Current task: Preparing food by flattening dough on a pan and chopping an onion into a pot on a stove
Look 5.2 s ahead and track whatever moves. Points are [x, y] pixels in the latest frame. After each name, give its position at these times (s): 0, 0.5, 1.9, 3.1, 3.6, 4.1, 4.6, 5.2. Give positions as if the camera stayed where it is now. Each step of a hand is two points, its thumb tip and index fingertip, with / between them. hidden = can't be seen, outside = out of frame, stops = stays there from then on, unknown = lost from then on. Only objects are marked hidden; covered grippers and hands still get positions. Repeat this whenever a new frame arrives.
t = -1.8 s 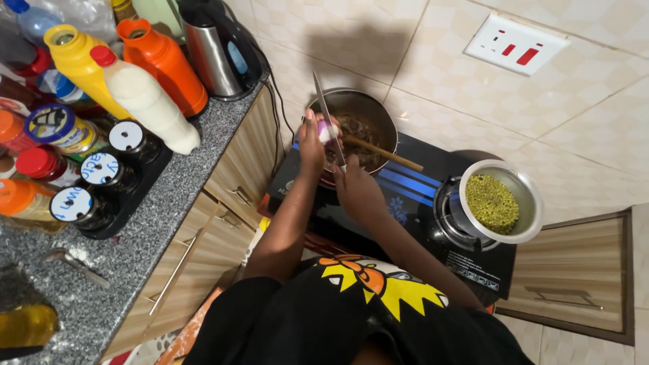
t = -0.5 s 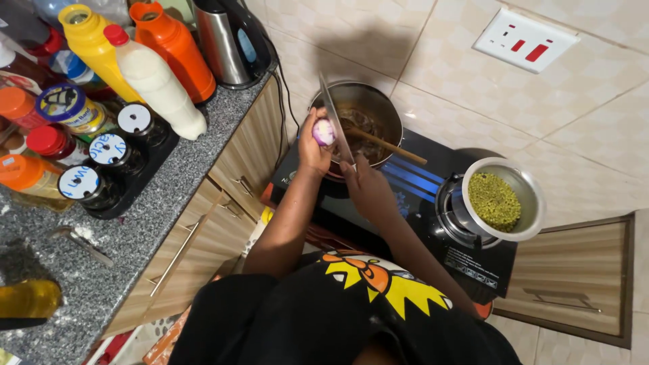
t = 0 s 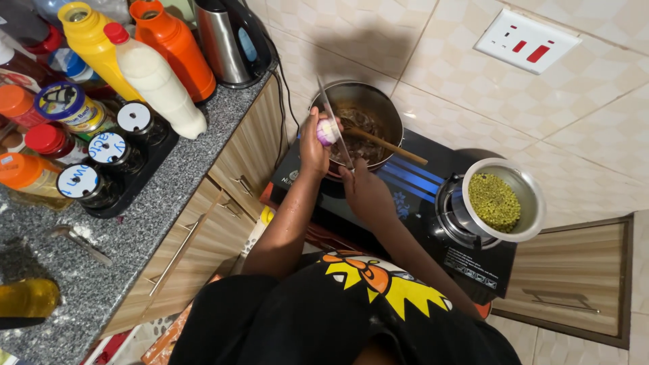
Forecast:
kitchen knife with white handle: [339, 136] [341, 132] [343, 134] [347, 131] [365, 130] [358, 146] [364, 134] [380, 125]
peeled red onion: [327, 132] [336, 133] [334, 128] [353, 134] [344, 128] [359, 132] [358, 127] [359, 132]
left hand: [313, 110]/[332, 118] [321, 111]/[342, 126] [309, 109]/[344, 117] [351, 115]/[362, 121] [362, 133]/[345, 118] [376, 139]/[362, 121] [374, 135]/[363, 125] [376, 136]/[365, 130]
right hand: [339, 172]/[352, 172] [341, 163]/[356, 161] [340, 167]/[354, 174] [346, 155]/[359, 149] [371, 142]/[378, 135] [379, 141]/[376, 137] [385, 129]/[381, 131] [402, 120]/[404, 123]

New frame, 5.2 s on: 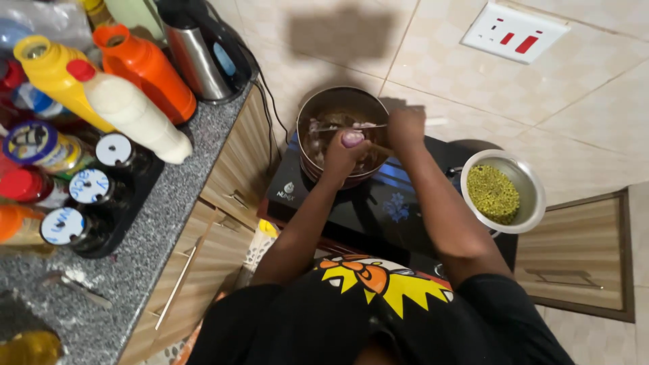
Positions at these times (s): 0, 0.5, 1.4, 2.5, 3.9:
kitchen knife with white handle: [371, 126] [353, 143] [391, 124] [373, 123] [379, 123]
peeled red onion: [352, 139] [351, 130] [342, 122] [332, 123] [344, 126]
left hand: [370, 141]/[358, 135] [370, 139]/[362, 121] [351, 135]/[340, 114] [349, 135]/[331, 110] [345, 125]/[352, 125]
right hand: [394, 119]/[396, 122] [374, 135]/[370, 135] [401, 133]/[405, 134] [390, 135]/[393, 137] [399, 122]/[402, 123]

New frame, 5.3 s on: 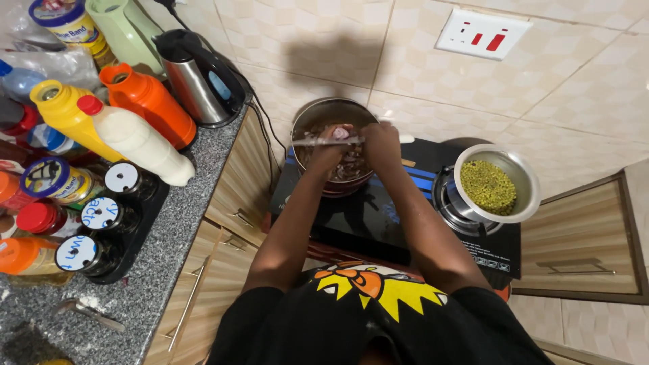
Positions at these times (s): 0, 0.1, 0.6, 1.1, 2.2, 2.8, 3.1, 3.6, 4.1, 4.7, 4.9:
kitchen knife with white handle: [349, 141] [353, 137] [371, 138] [345, 145] [360, 143] [351, 140] [348, 138] [372, 135] [350, 135] [351, 136] [359, 127]
peeled red onion: [341, 134] [338, 134] [331, 145] [334, 139] [334, 140] [335, 135] [337, 134] [323, 146] [331, 137] stops
left hand: [358, 146]/[353, 128] [359, 146]/[354, 124] [341, 149]/[333, 129] [350, 150]/[348, 130] [348, 141]/[342, 131] [347, 134]/[347, 122] [355, 140]/[353, 131] [331, 135]/[322, 131] [341, 137]/[342, 120] [341, 139]/[346, 128] [337, 135]/[345, 136]
right hand: [367, 138]/[366, 140] [374, 134]/[372, 137] [388, 139]/[390, 145] [364, 139]/[362, 141] [373, 139]/[376, 143] [369, 141]/[363, 141] [364, 134]/[362, 136] [386, 142]/[387, 143] [369, 143]/[370, 138] [361, 140]/[359, 138] [380, 133]/[378, 133]

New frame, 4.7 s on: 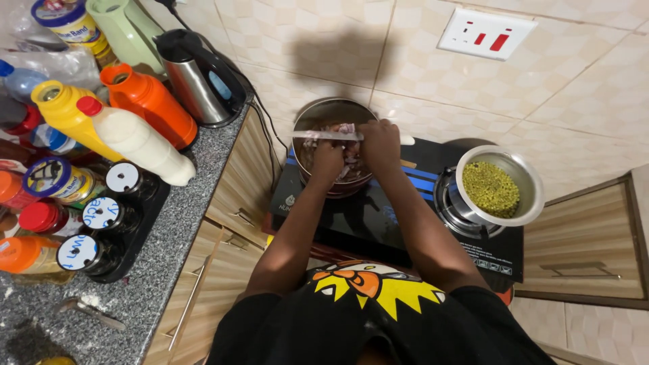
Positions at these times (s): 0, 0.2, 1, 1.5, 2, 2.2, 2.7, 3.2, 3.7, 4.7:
kitchen knife with white handle: [351, 137] [360, 128] [368, 129] [353, 141] [353, 140] [355, 136] [359, 145] [347, 145] [364, 138] [342, 144]
left hand: [341, 139]/[346, 128] [337, 136]/[345, 136] [335, 133]/[340, 126] [340, 138]/[345, 124] [345, 143]/[346, 134] [334, 133]/[338, 130] [328, 140]/[335, 140] [342, 137]/[349, 134] [323, 140]/[332, 133] [336, 147]/[333, 133]
right hand: [361, 141]/[359, 138] [381, 133]/[378, 134] [388, 135]/[383, 133] [363, 148]/[361, 142] [369, 140]/[364, 138] [378, 142]/[374, 142] [367, 154]/[372, 150] [363, 145]/[360, 144] [380, 146]/[378, 145] [362, 149]/[361, 147]

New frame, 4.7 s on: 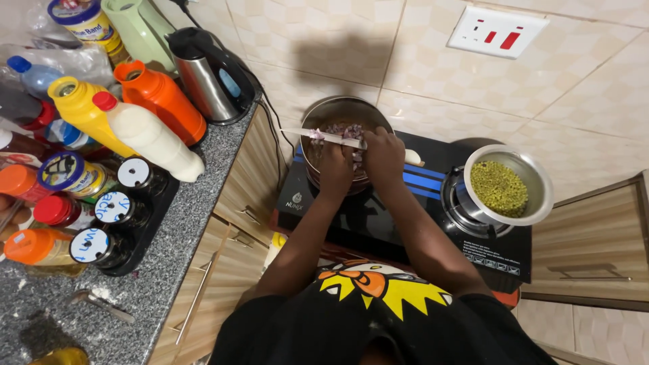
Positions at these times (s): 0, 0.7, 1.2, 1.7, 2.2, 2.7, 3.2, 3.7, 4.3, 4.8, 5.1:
kitchen knife with white handle: [349, 142] [363, 150] [354, 131] [360, 126] [355, 142] [367, 145] [354, 136] [295, 211] [249, 261] [248, 276] [250, 271]
wooden cooking spoon: [376, 147] [376, 147] [376, 147] [376, 147] [376, 147] [376, 147] [376, 147] [376, 147] [397, 168] [397, 163] [355, 160]
left hand: [343, 145]/[341, 130] [347, 153]/[341, 146] [355, 139]/[358, 139] [351, 137]/[359, 149] [353, 143]/[359, 144] [357, 145]/[364, 148] [357, 171]/[358, 175] [297, 251]/[299, 245] [261, 288]/[271, 294] [264, 301]/[273, 305] [265, 294]/[274, 297]
right hand: [369, 147]/[368, 145] [380, 147]/[379, 152] [360, 152]/[360, 136] [360, 147]/[361, 139] [370, 151]/[368, 147] [379, 145]/[384, 151] [351, 141]/[347, 152] [360, 133]/[363, 127] [419, 166]/[424, 170] [408, 151]/[421, 157] [373, 147]/[379, 153]

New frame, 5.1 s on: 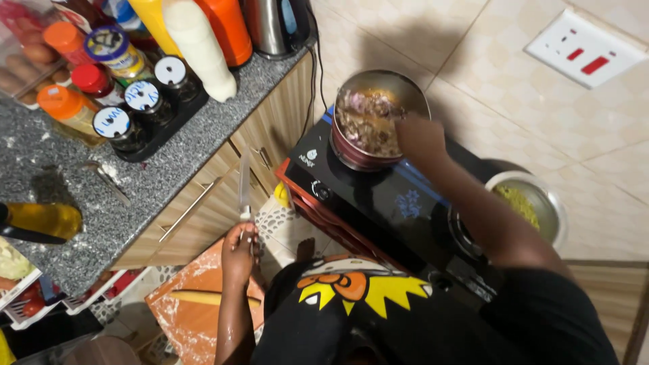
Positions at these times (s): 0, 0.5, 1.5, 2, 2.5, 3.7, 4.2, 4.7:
kitchen knife with white handle: [244, 201] [244, 199] [239, 196] [241, 188] [249, 187] [257, 151] [306, 122] [415, 144]
wooden cooking spoon: [381, 122] [422, 140] [422, 108] [401, 109] [373, 116] [374, 133] [390, 137] [403, 155]
left hand: [250, 226]/[258, 232] [248, 225]/[255, 231] [242, 223]/[250, 230] [244, 216]/[251, 224] [249, 213]/[256, 221] [253, 185]/[257, 190] [294, 153]/[298, 165] [397, 187]/[398, 188]
right hand: [404, 129]/[408, 137] [441, 134]/[456, 134] [446, 107]/[455, 107] [425, 123]/[423, 128] [399, 118]/[404, 125] [407, 155]/[410, 160] [403, 162]/[411, 161] [438, 153]/[436, 158]

